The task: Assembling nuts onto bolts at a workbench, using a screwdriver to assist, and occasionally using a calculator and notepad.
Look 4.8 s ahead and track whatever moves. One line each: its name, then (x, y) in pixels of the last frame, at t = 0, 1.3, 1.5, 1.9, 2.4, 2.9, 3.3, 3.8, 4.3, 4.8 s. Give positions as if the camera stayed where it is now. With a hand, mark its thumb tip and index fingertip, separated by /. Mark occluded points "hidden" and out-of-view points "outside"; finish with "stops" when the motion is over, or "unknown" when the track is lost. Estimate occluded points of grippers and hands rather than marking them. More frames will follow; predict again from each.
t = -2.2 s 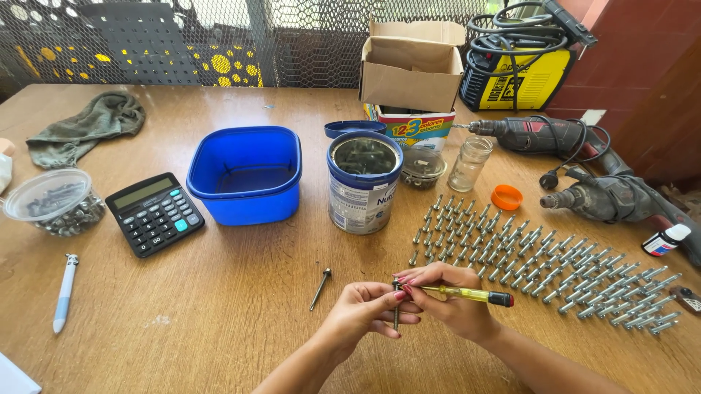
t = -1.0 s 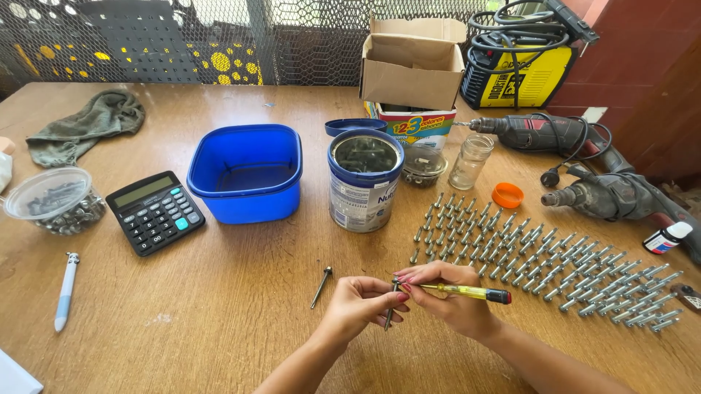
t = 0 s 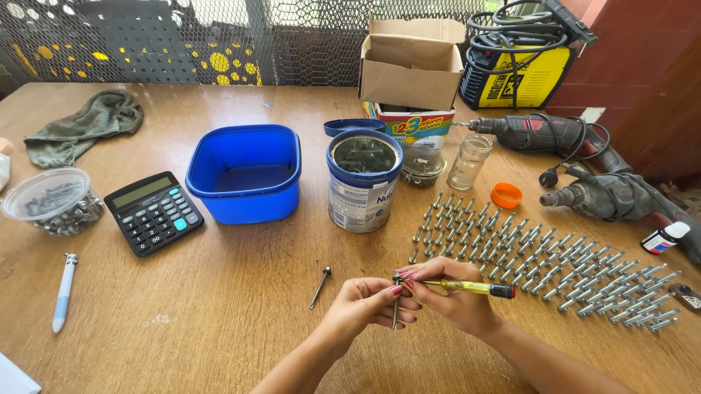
yellow screwdriver with black and red cap: (464, 286) (460, 298) (464, 294) (458, 270) (438, 304) (461, 213) (406, 184) (466, 278) (471, 285) (474, 304)
long metal bolt with washer: (396, 301) (393, 306) (392, 303) (395, 290) (392, 279) (400, 182) hidden hidden hidden hidden
long metal bolt with washer: (320, 288) (320, 288) (320, 288) (320, 288) (320, 288) (320, 288) (328, 278) (374, 290) (401, 299) (407, 303)
left hand: (400, 290)/(411, 296) (409, 302)/(406, 301) (406, 295)/(405, 300) (397, 283)/(411, 283) (401, 289)/(404, 274) (348, 273)/(322, 257) (328, 284)/(326, 271) (387, 280)/(395, 278) (400, 289)/(411, 295) (402, 291)/(415, 306)
right hand: (411, 286)/(411, 282) (409, 295)/(411, 290) (410, 292)/(410, 288) (410, 275)/(409, 269) (397, 301)/(392, 293) (425, 196)/(420, 189) (390, 170)/(387, 157) (429, 263)/(421, 256) (425, 284)/(420, 273) (424, 299)/(427, 296)

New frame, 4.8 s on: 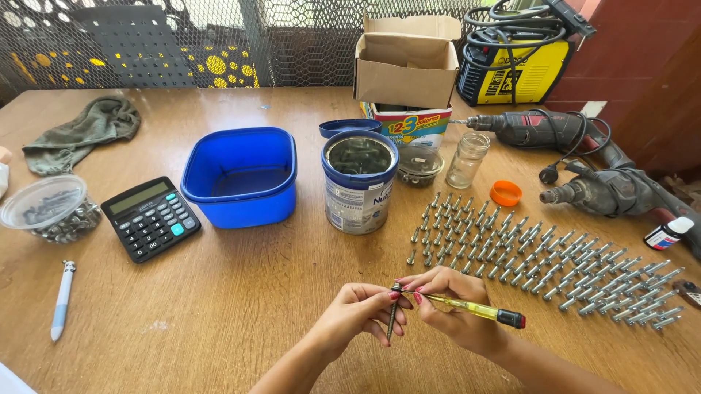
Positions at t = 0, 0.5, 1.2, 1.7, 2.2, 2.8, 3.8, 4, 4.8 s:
yellow screwdriver with black and red cap: (469, 306) (460, 313) (461, 320) (457, 322) (464, 319) (463, 323) stops
long metal bolt with washer: (393, 311) (390, 314) (387, 313) (387, 313) (391, 310) (387, 315) (385, 302) (385, 301) (379, 308)
left hand: (397, 294)/(411, 309) (396, 295)/(409, 308) (397, 295)/(407, 304) (397, 296)/(405, 305) (395, 292)/(409, 298) (397, 294)/(408, 297) (399, 297)/(401, 302) (397, 298)/(399, 303) (395, 293)/(398, 296)

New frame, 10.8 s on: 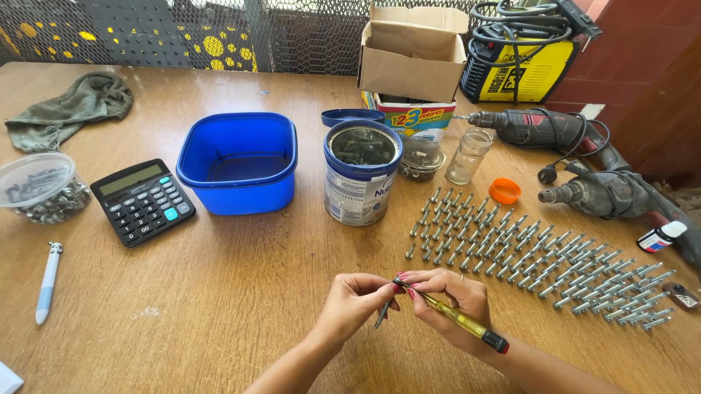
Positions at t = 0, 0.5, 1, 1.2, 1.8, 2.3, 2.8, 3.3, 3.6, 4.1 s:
yellow screwdriver with black and red cap: (458, 318) (458, 310) (466, 304) (461, 310) (462, 305) (464, 301) (464, 304) stops
left hand: (398, 286)/(402, 291) (401, 289)/(403, 291) (399, 286)/(409, 288) (407, 299)/(408, 296) (409, 303)/(403, 299) (403, 296)/(410, 301) (406, 299)/(407, 304) (409, 305)/(405, 307) (406, 301)/(411, 304) (409, 306)/(402, 307)

